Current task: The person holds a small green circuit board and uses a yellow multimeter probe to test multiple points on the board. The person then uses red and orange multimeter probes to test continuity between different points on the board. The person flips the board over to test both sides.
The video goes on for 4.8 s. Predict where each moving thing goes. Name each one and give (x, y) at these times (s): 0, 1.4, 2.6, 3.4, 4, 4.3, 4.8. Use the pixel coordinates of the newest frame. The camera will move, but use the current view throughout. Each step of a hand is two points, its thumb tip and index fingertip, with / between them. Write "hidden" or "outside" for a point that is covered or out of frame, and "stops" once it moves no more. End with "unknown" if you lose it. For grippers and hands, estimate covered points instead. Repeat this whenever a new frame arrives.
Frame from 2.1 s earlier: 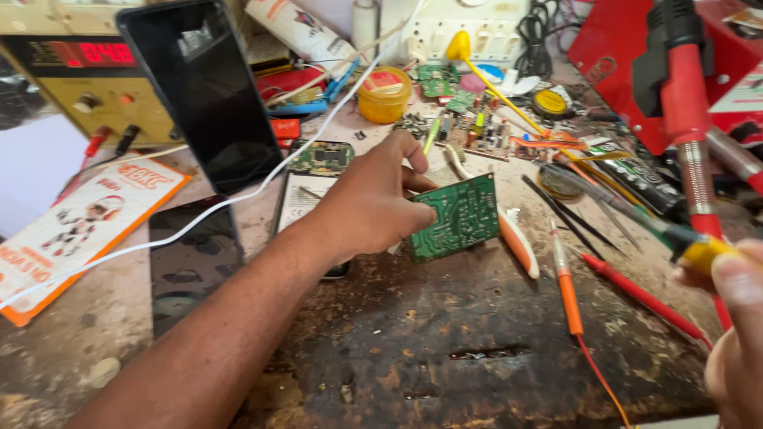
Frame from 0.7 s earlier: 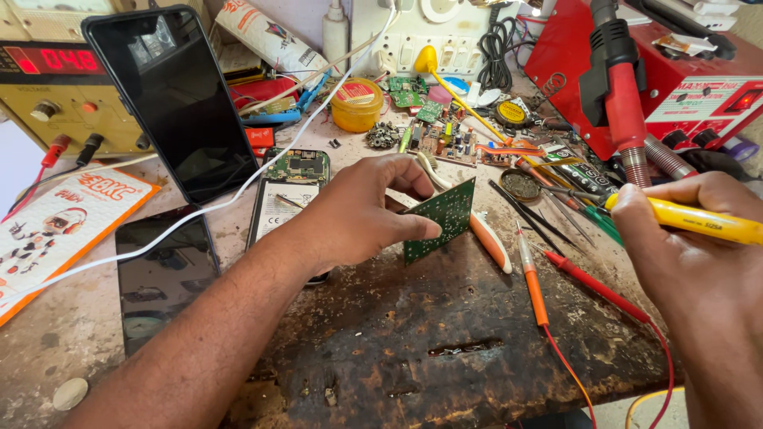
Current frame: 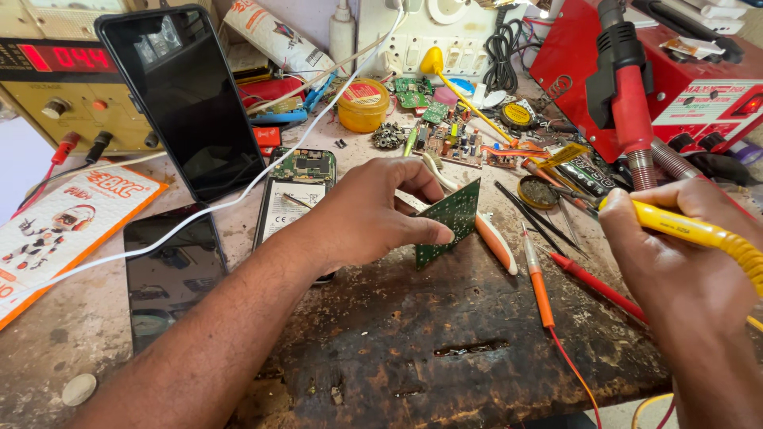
small green circuit board: (448, 223) (351, 183) (316, 141) (309, 137) (316, 132) (318, 131) (323, 137)
yellow soldering iron (probe-like tool): (620, 209) (481, 240) (405, 161) (389, 167) (409, 170) (412, 167) (419, 173)
left hand: (445, 240)/(440, 210) (335, 192)/(345, 157) (308, 143)/(297, 112) (300, 141)/(285, 111) (305, 134)/(291, 103) (308, 134)/(294, 105) (311, 139)/(298, 109)
right hand: (613, 195)/(636, 198) (493, 243)/(512, 239) (418, 157)/(419, 166) (394, 167)/(405, 168) (416, 170)/(429, 171) (420, 167)/(431, 171) (425, 176)/(438, 175)

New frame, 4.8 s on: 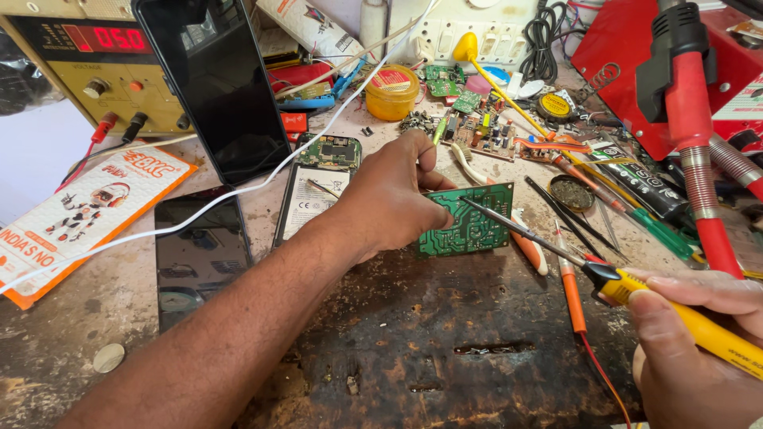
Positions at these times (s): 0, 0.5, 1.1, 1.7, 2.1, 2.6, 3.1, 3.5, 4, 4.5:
small green circuit board: (466, 220) (480, 220) (512, 221) (528, 216) (517, 217) (517, 214) (514, 210) (515, 205) (511, 201) (508, 201)
yellow soldering iron (probe-like tool): (626, 290) (636, 286) (667, 284) (684, 276) (665, 280) (663, 274) (661, 270) (662, 265) (656, 258) (650, 256)
left hand: (445, 221)/(429, 177) (459, 221)/(443, 178) (493, 220)/(478, 179) (509, 217)/(494, 176) (498, 218)/(484, 176) (499, 213)/(485, 174) (495, 211)/(480, 170) (497, 206)/(481, 164) (493, 202)/(479, 162) (489, 203)/(475, 164)
right hand: (643, 301)/(667, 302) (657, 295)/(679, 301) (689, 293)/(712, 298) (705, 289)/(728, 294) (685, 286)/(708, 289) (682, 283)/(705, 286) (679, 276)/(700, 282) (680, 271)/(705, 279) (671, 261)/(698, 266) (667, 262)/(687, 267)

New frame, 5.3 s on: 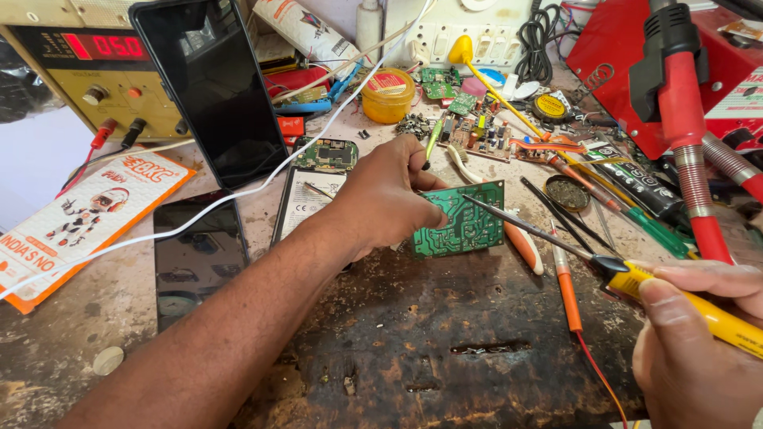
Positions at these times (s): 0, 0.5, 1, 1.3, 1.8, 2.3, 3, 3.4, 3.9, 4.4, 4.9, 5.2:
small green circuit board: (459, 218) (468, 209) (466, 202) (459, 199) (457, 194) (457, 193) (439, 189) (425, 191) (405, 194) (391, 194) (387, 192) (385, 190)
yellow soldering iron (probe-like tool): (633, 281) (625, 270) (621, 260) (608, 257) (603, 253) (604, 250) (579, 247) (565, 249) (536, 251) (525, 251) (516, 245) (515, 243)
left hand: (443, 221)/(423, 178) (450, 212)/(432, 168) (449, 204)/(432, 163) (441, 202)/(424, 161) (440, 198)/(423, 157) (442, 195)/(424, 154) (423, 192)/(407, 153) (409, 192)/(391, 154) (390, 195)/(374, 158) (377, 195)/(360, 157) (373, 194)/(356, 154) (371, 193)/(354, 154)
right hand: (656, 288)/(676, 294) (647, 275)/(663, 283) (639, 267)/(658, 273) (627, 263)/(643, 269) (621, 255)/(636, 257) (621, 251)/(638, 258) (596, 251)/(610, 254) (584, 252)/(598, 254) (550, 253)/(568, 256) (540, 253)/(556, 261) (526, 248)/(541, 245) (529, 249)/(541, 248)

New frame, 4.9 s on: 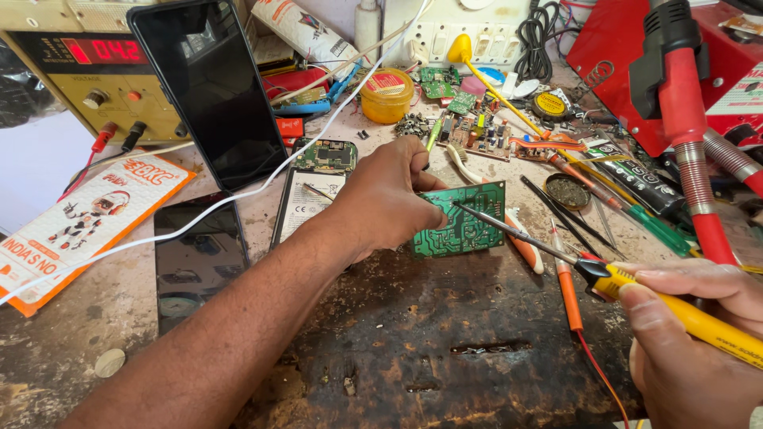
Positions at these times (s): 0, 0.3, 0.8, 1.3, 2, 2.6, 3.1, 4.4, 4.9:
small green circuit board: (459, 219) (457, 217) (443, 198) (427, 153) (452, 179) (431, 186) (427, 183) (479, 219) (466, 212)
yellow soldering iron (probe-like tool): (618, 284) (614, 280) outside (521, 107) (554, 129) (533, 138) (513, 133) (569, 216) (568, 216)
left hand: (442, 221)/(423, 178) (440, 221)/(421, 177) (423, 205)/(394, 160) (420, 176)/(378, 135) (406, 193)/(424, 161) (389, 194)/(402, 174) (400, 200)/(407, 174) (338, 136)/(346, 116) (380, 209)/(387, 182)
right hand: (632, 287)/(652, 285) (632, 287)/(650, 287) outside (417, 239)/(481, 159) (443, 256)/(499, 184) (414, 260)/(474, 189) (411, 261)/(463, 181) (589, 281)/(453, 134) (532, 259)/(454, 143)

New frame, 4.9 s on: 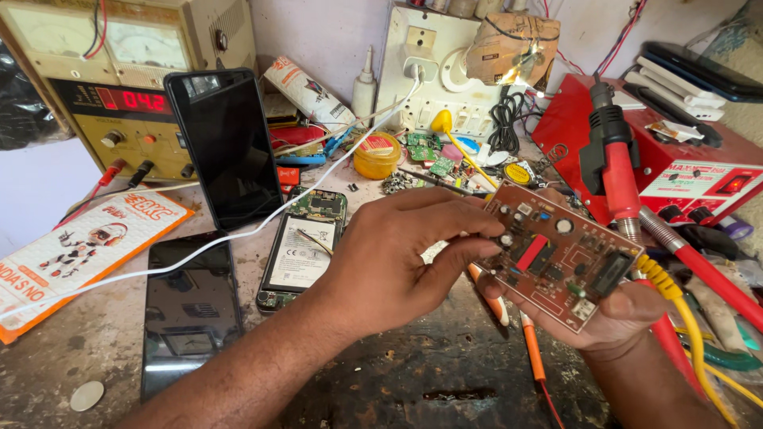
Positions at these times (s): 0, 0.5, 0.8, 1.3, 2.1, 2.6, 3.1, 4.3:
small green circuit board: (557, 255) (557, 240) (560, 238) (553, 240) (544, 256) (492, 273) (466, 262) (454, 274)
yellow soldering iron (probe-like tool): (644, 263) (640, 251) (642, 249) (636, 250) (518, 182) (512, 196) (529, 198) (560, 248)
left hand: (485, 248)/(495, 225) (491, 256)/(510, 217) (485, 264)/(498, 233) (481, 254)/(494, 232) (474, 225)/(468, 206) (464, 229)/(467, 217) (457, 227)/(453, 222) (441, 231)/(466, 227)
right hand: (621, 299)/(523, 196) (627, 272)/(535, 183) (631, 267)/(525, 185) (626, 268)/(533, 185) (555, 229)/(545, 201) (494, 347)/(527, 241) (464, 325)/(508, 252) (443, 331)/(507, 306)

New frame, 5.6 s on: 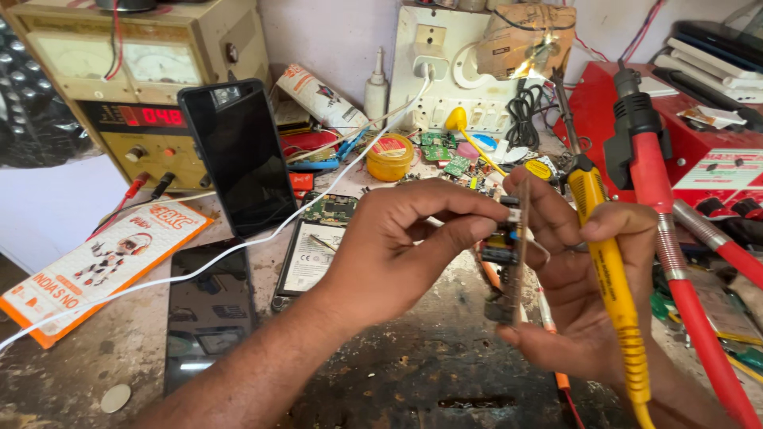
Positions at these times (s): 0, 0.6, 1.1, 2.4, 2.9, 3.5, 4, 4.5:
small green circuit board: (513, 256) (526, 270) (555, 239) (482, 204) (483, 210) (494, 215) (500, 223) (496, 222)
yellow soldering iron (probe-like tool): (588, 191) (569, 194) (643, 250) (617, 206) (638, 213) (638, 210) (624, 209) (644, 209)
left hand: (483, 232)/(497, 217) (496, 243)/(489, 228) (489, 237)/(486, 186) (469, 248)/(488, 229) (474, 263)/(495, 242) (478, 255)/(493, 244) (483, 264)/(490, 259) (483, 266)/(499, 257)
right hand: (500, 328)/(588, 237) (533, 355)/(580, 220) (613, 280)/(580, 189) (484, 301)/(573, 245) (487, 297)/(590, 253) (506, 312)/(604, 249) (527, 323)/(610, 257) (521, 321)/(617, 258)

